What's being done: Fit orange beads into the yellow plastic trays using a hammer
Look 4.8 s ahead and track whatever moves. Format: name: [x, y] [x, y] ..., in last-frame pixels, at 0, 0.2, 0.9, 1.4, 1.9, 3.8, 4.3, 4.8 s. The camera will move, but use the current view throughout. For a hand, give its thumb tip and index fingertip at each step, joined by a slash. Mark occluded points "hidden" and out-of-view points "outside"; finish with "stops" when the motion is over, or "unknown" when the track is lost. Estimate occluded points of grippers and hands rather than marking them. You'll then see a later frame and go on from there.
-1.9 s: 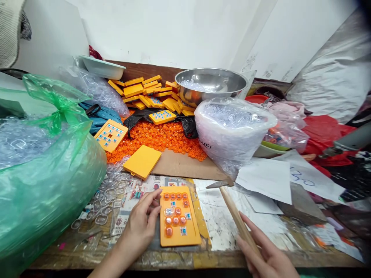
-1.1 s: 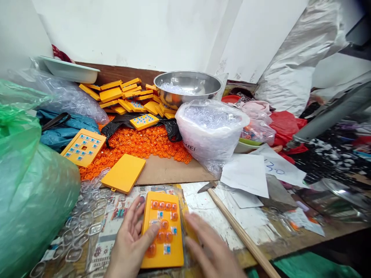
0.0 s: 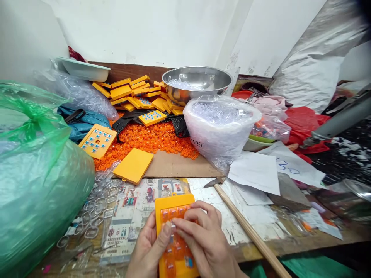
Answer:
yellow tray filled with orange beads: [177, 236] [177, 238] [175, 238] [175, 234] [171, 230] hidden hidden [167, 226]
blank white paper sheet: [256, 171] [256, 171] [256, 171] [256, 171] [256, 171] hidden [254, 149] [249, 151]
clear oblong plastic cover: [179, 225] [178, 229] [170, 223] [168, 216] [165, 217] hidden hidden [161, 216]
clear oblong plastic cover: hidden hidden hidden [187, 253] [181, 253] hidden hidden [173, 251]
left hand: [168, 222]/[170, 204] [169, 224]/[165, 202] [167, 220]/[166, 212] [170, 227]/[159, 202] [179, 247]/[163, 208] unknown
right hand: [185, 229]/[173, 224] [184, 227]/[189, 210] [280, 214]/[266, 209] [191, 263]/[192, 251] [189, 252]/[188, 241] unknown

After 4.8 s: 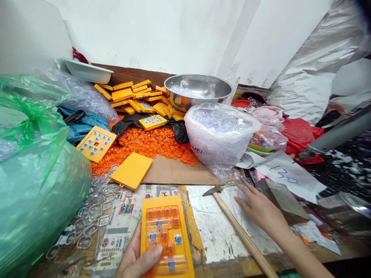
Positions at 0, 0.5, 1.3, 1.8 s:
clear oblong plastic cover: [159, 225] [156, 221] [154, 219] [153, 222]
clear oblong plastic cover: [172, 264] [168, 260] [168, 254] [165, 260]
left hand: [158, 239]/[148, 212] [153, 230]/[147, 212] stops
right hand: [238, 196]/[238, 188] [218, 125]/[221, 122] [193, 179]/[194, 173] unknown

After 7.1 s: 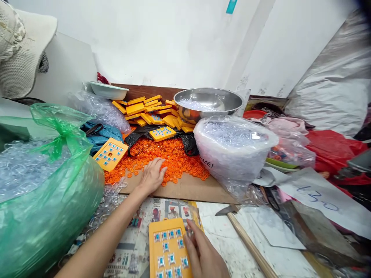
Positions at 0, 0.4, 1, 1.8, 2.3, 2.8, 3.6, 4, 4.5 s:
wooden-handled hammer: [248, 242] [251, 246] [237, 255] [213, 259] [215, 262] [216, 265] [223, 259] [210, 262] [205, 262]
yellow plastic tray: [170, 252] [173, 267] stops
left hand: [163, 168]/[164, 161] [166, 186]/[167, 188] [167, 201]/[173, 193] [174, 232]/[176, 203] [164, 187]/[167, 189] [171, 233]/[176, 215] [169, 184]/[174, 183] [162, 235]/[169, 215] [157, 210]/[163, 198]
right hand: [190, 237]/[186, 222] [246, 246]/[246, 235] [235, 258]/[232, 243] [224, 271]/[206, 239] unknown

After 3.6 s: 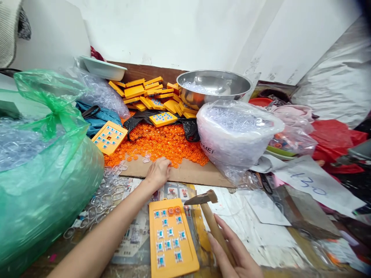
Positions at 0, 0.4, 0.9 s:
wooden-handled hammer: [217, 232] [206, 234] [201, 234]
left hand: [169, 168]/[173, 167] [161, 212]/[168, 195] [157, 190]/[163, 180]
right hand: [214, 234]/[212, 219] [206, 243]/[201, 220] [204, 239]/[197, 217]

